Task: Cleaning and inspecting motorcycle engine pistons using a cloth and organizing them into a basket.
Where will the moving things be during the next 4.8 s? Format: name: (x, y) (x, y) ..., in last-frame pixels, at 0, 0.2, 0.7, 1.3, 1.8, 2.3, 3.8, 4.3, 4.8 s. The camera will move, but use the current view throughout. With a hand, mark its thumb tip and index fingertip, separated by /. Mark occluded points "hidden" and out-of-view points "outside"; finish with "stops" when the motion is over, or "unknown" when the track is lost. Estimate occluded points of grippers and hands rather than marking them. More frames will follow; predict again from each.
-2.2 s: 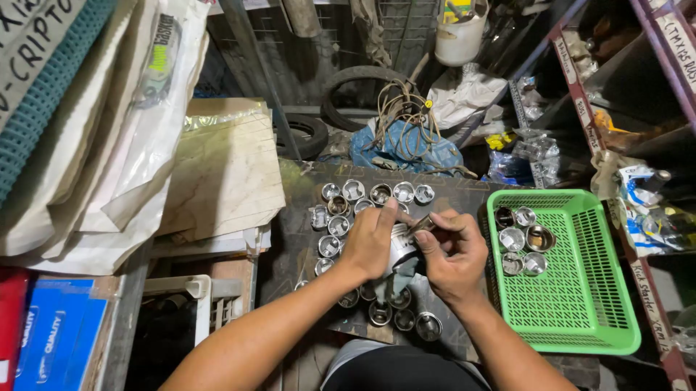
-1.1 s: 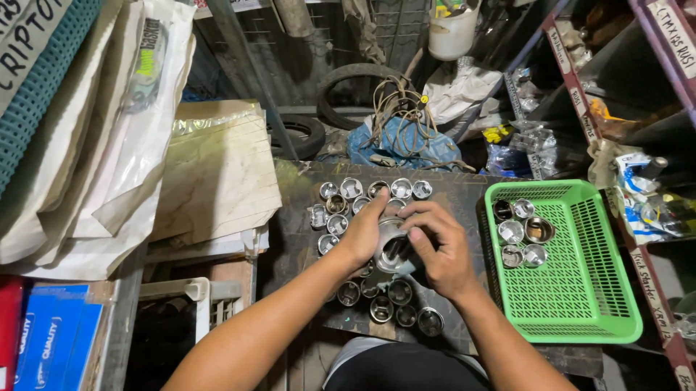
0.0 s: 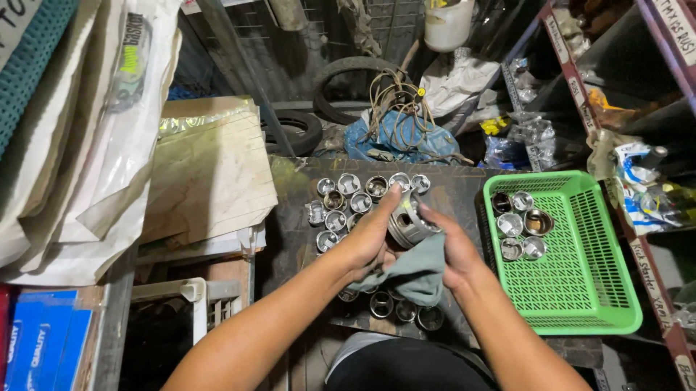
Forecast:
gray-green cloth: (415, 272) (410, 280) (403, 284) (394, 272) (405, 313) (428, 269) (539, 205) (455, 243) (404, 267)
large piston with pin: (410, 222) (403, 217) (395, 205) (381, 194) (389, 206) (405, 210) (404, 235) stops
left hand: (396, 187)/(409, 217) (376, 180)/(412, 218) (426, 237)/(387, 182) (409, 200)/(396, 186) (415, 245)/(403, 180) (416, 249)/(404, 185) (403, 262)/(397, 233) (400, 259)/(391, 227) (387, 250)/(402, 223)
right hand: (422, 206)/(407, 213) (427, 201)/(411, 214) (434, 214)/(401, 222) (400, 251)/(398, 213) (418, 250)/(400, 216) (435, 238)/(419, 227) (669, 150)/(665, 157) (399, 226)/(396, 216) (428, 230)/(420, 211)

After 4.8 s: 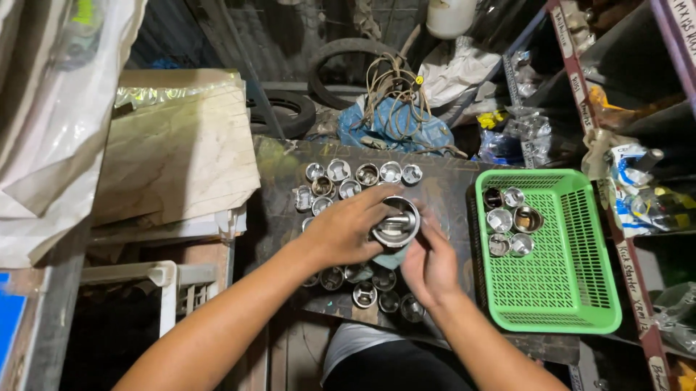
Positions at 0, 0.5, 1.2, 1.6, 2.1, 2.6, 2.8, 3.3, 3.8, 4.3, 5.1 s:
gray-green cloth: (391, 258) (404, 249) (404, 219) (421, 237) (484, 272) (528, 226) (497, 222) (487, 222) (515, 231) (587, 272) (527, 221)
large piston with pin: (394, 222) (385, 207) (411, 251) (423, 272) (462, 291) (492, 262) (499, 257) (477, 253) (490, 253) (567, 264) (544, 197)
left hand: (375, 240)/(392, 213) (368, 235)/(384, 200) (417, 273)/(404, 258) (416, 300)/(413, 271) (477, 325)/(470, 275) (508, 295)/(494, 250) (503, 287)/(499, 256) (476, 277)/(467, 271) (484, 274)/(482, 265) (562, 271)/(567, 250) (521, 246)/(522, 236)
right hand: (418, 222)/(412, 202) (416, 221)/(425, 213) (411, 255)/(422, 241) (415, 281)/(462, 249) (504, 278)/(520, 297) (562, 238)/(569, 241) (537, 259)/(515, 233) (482, 240)/(482, 241) (503, 252)/(499, 254) (560, 268)/(547, 286) (530, 233)/(535, 223)

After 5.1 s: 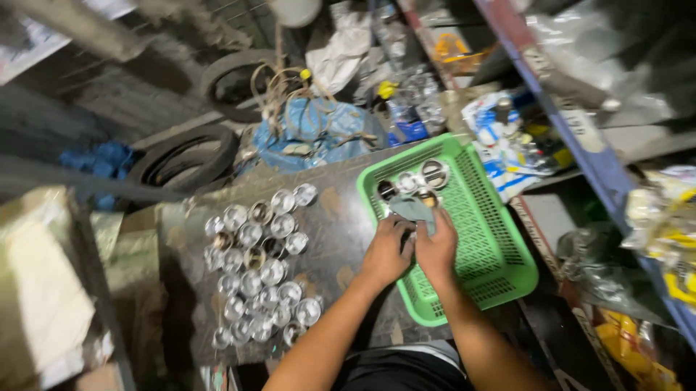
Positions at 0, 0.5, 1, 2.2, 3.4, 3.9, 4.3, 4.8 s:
gray-green cloth: (414, 212) (293, 264) (292, 270) (193, 229) (226, 260) (222, 305) (255, 278) (275, 288)
silver piston: (289, 293) hidden hidden (228, 289) (213, 277) (209, 289) (236, 282) (259, 280)
left hand: (413, 241)/(414, 229) (308, 289)/(307, 284) (289, 301)/(292, 289) (226, 336)/(219, 280) (205, 315)/(189, 265) (180, 337)/(188, 273) (192, 331)/(204, 314) (215, 324)/(218, 330)
right hand: (421, 223)/(422, 212) (305, 280)/(305, 266) (304, 295)/(311, 280) (208, 278)/(212, 256) (246, 260)/(241, 251) (195, 349)/(205, 254) (235, 317)/(243, 264) (271, 263)/(263, 244)

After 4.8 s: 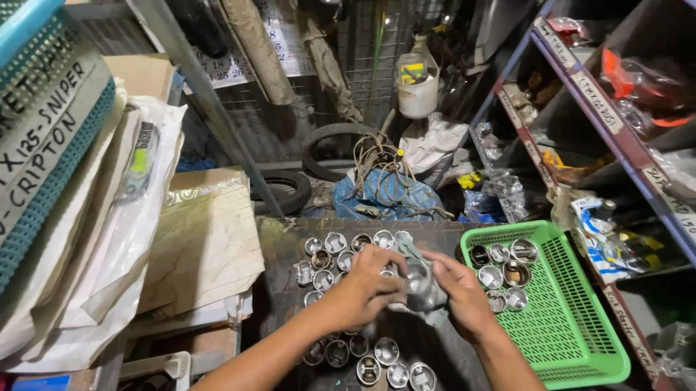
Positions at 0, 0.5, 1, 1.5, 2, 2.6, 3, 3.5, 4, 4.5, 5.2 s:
gray-green cloth: (426, 291) (437, 281) (434, 311) (430, 315) (434, 306) (477, 334) (467, 370) (471, 389) (519, 377) (534, 356) (449, 346)
silver piston: (413, 281) (405, 277) (425, 310) (415, 291) (427, 310) (455, 329) (457, 350) (447, 379) (509, 334) (538, 316) (548, 273)
left hand: (400, 296)/(399, 303) (396, 292)/(397, 295) (408, 328)/(415, 327) (405, 316)/(410, 298) (442, 328)/(431, 327) (449, 344)/(459, 333) (449, 365)/(444, 343) outside/(448, 355) (508, 346)/(493, 319) (557, 321)/(541, 319) (446, 327)/(444, 315)
right hand: (435, 267)/(420, 253) (447, 280)/(432, 252) (430, 268)/(428, 288) (433, 279)/(417, 273) (443, 284)/(425, 290) (483, 303)/(443, 292) (478, 333)/(466, 340) (468, 369)/(469, 351) (524, 342)/(520, 338) (544, 324)/(546, 326) (446, 321)/(438, 304)

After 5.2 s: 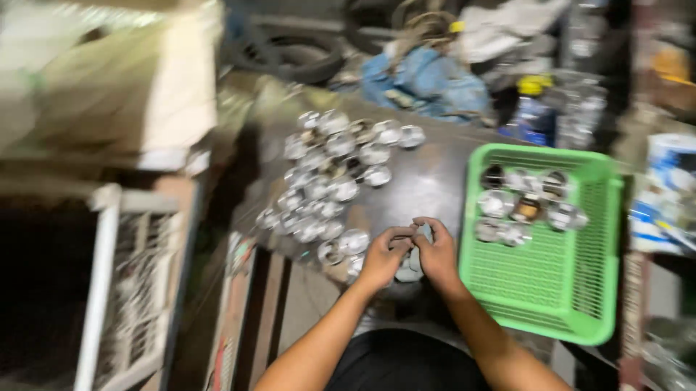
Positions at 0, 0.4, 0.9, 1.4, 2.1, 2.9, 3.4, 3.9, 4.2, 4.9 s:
gray-green cloth: (410, 261) (371, 244) (357, 233) (314, 211) (362, 226) (470, 215) (425, 223) (364, 236) (381, 211) (405, 205)
silver piston: (353, 241) (353, 241) (310, 222) (311, 224) (351, 228) (419, 220) (384, 228) (338, 232) (317, 218) (373, 237)
left hand: (410, 242)/(416, 231) (336, 258)/(339, 250) (298, 218)/(315, 202) (308, 224)/(312, 204) (363, 231)/(362, 209) (420, 226)/(433, 199) (394, 254)/(383, 197) (342, 261)/(336, 216) (319, 250)/(312, 190) (361, 267)/(364, 222)
right hand: (418, 236)/(416, 219) (364, 243)/(366, 240) (379, 215)/(377, 199) (316, 245)/(318, 236) (340, 262)/(350, 238) (499, 214)/(494, 222) (395, 251)/(419, 198) (367, 247)/(345, 210) (380, 221)/(376, 190) (406, 235)/(432, 193)

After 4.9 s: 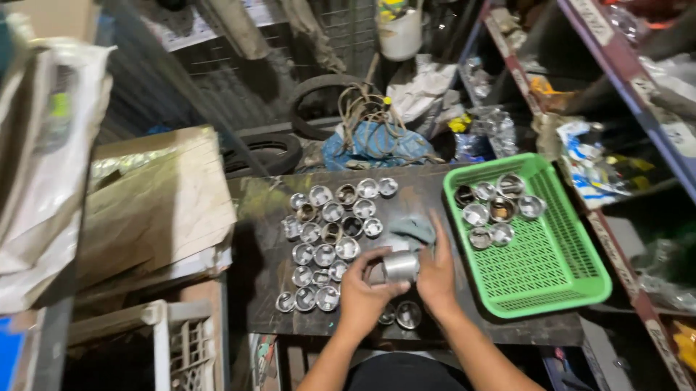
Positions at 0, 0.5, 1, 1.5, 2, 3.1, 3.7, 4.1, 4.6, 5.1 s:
gray-green cloth: (413, 231) (473, 267) (518, 280) (509, 257) (401, 282) (411, 261) (433, 240) (455, 244) (478, 228) (442, 213)
silver piston: (399, 266) (477, 254) (526, 256) (527, 230) stops
grooved silver piston: (408, 315) hidden hidden hidden hidden (385, 260) (418, 234) (452, 226) (458, 215) (410, 240)
left hand: (402, 292)/(390, 253) (457, 236)/(466, 248) (527, 256)/(513, 258) (488, 251)/(493, 253) (411, 331)/(399, 308) (361, 246)/(383, 229) (420, 233)/(421, 225) (440, 216)/(445, 219) (466, 216)/(459, 217) (403, 228)/(403, 216)
right hand: (424, 256)/(431, 214) (470, 247)/(473, 245) (529, 261)/(537, 260) (507, 242)/(507, 238) (397, 275)/(399, 265) (405, 243)/(395, 242) (433, 226)/(442, 212) (472, 211)/(453, 198) (462, 221)/(467, 207) (459, 218)/(461, 194)

